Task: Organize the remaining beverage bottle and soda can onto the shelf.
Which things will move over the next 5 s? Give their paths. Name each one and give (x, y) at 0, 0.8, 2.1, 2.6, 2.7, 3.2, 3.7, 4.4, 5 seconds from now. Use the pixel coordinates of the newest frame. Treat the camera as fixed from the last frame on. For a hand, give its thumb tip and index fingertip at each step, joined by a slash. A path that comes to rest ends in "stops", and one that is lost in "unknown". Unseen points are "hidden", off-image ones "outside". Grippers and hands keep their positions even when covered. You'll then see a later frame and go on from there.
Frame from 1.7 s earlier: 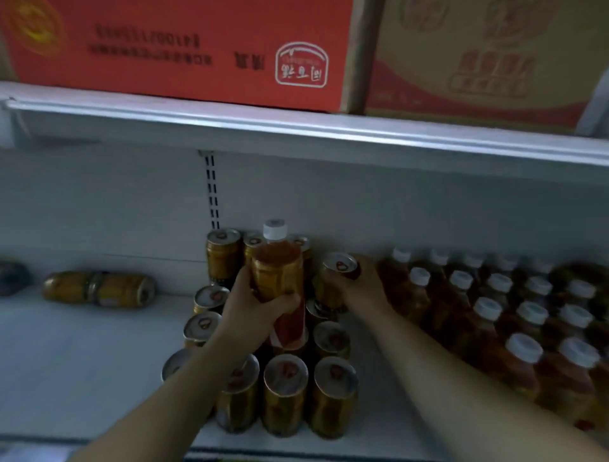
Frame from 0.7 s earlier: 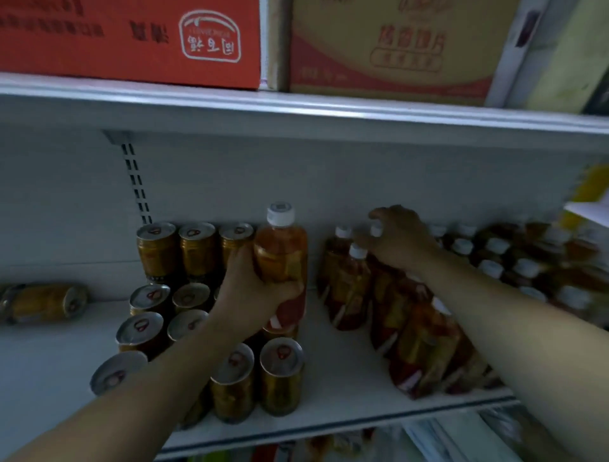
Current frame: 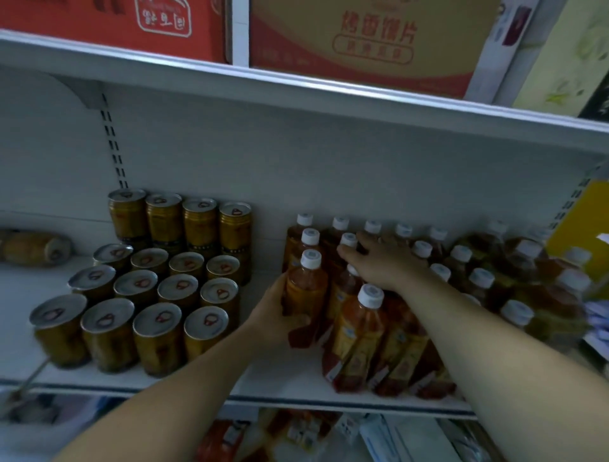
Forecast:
gold soda can: outside outside outside outside outside outside (16, 269) (94, 224) (102, 230)
gold soda can: (36, 249) (36, 249) (28, 255) outside outside outside (58, 316) (151, 232) (143, 225)
left hand: (310, 321)/(304, 274) (94, 291)/(102, 257) outside outside outside outside (4, 279)/(18, 228) (109, 238)/(92, 200) (100, 261)/(94, 208)
right hand: (337, 245)/(354, 235) (143, 222)/(183, 211) outside/(40, 242) outside outside outside (4, 287)/(75, 265) (121, 231)/(160, 210) (113, 239)/(157, 198)

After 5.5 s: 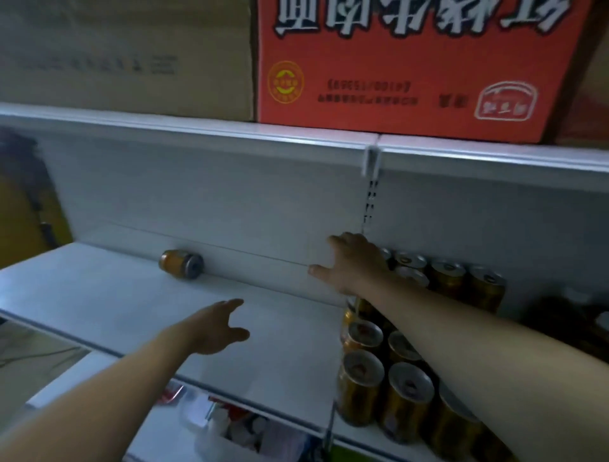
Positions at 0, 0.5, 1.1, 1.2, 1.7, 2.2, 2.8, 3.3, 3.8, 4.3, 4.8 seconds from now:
gold soda can: (182, 265) (182, 265) (173, 266) (167, 274) (193, 296) (414, 339) (440, 304) stops
left hand: (250, 328)/(243, 293) (124, 306)/(123, 283) (115, 295)/(122, 281) (121, 298)/(121, 281) (165, 319)/(183, 286) (356, 367)/(363, 343) (407, 369)/(393, 323) (377, 267)/(345, 251) (376, 264)/(381, 257) (358, 256)/(376, 265) (358, 259)/(376, 278)
right hand: (306, 264)/(330, 237) (167, 269)/(197, 251) (156, 277)/(182, 259) (154, 283)/(178, 264) (166, 296)/(202, 264) (384, 326)/(432, 304) (420, 307)/(454, 275) (452, 270)/(490, 258) (451, 273)/(472, 265) (448, 280)/(469, 268) (455, 271)/(479, 264)

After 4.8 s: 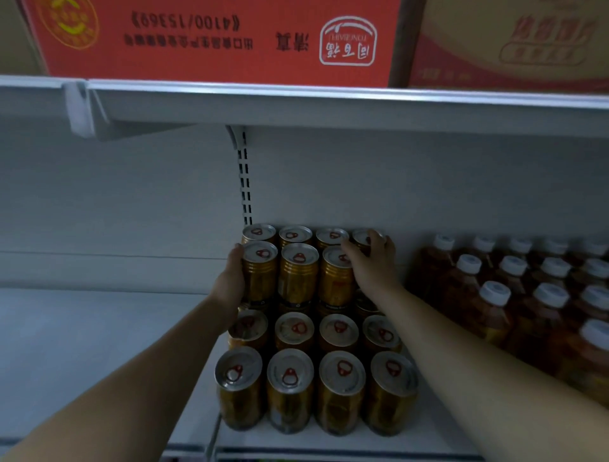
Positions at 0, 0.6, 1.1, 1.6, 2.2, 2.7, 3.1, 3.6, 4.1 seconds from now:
left hand: (239, 244)/(265, 260) (259, 283)/(241, 277) (266, 317)/(243, 294) (307, 402)/(289, 326) (456, 353)/(414, 286) (502, 276)/(476, 256) (472, 247)/(477, 262) (487, 254)/(498, 261) outside/(601, 287)
right hand: (343, 239)/(368, 227) (354, 249)/(371, 242) (344, 287)/(350, 293) (325, 352)/(359, 307) (537, 290)/(542, 271) (585, 272)/(549, 244) (567, 267)/(544, 238) (600, 261)/(566, 259) outside

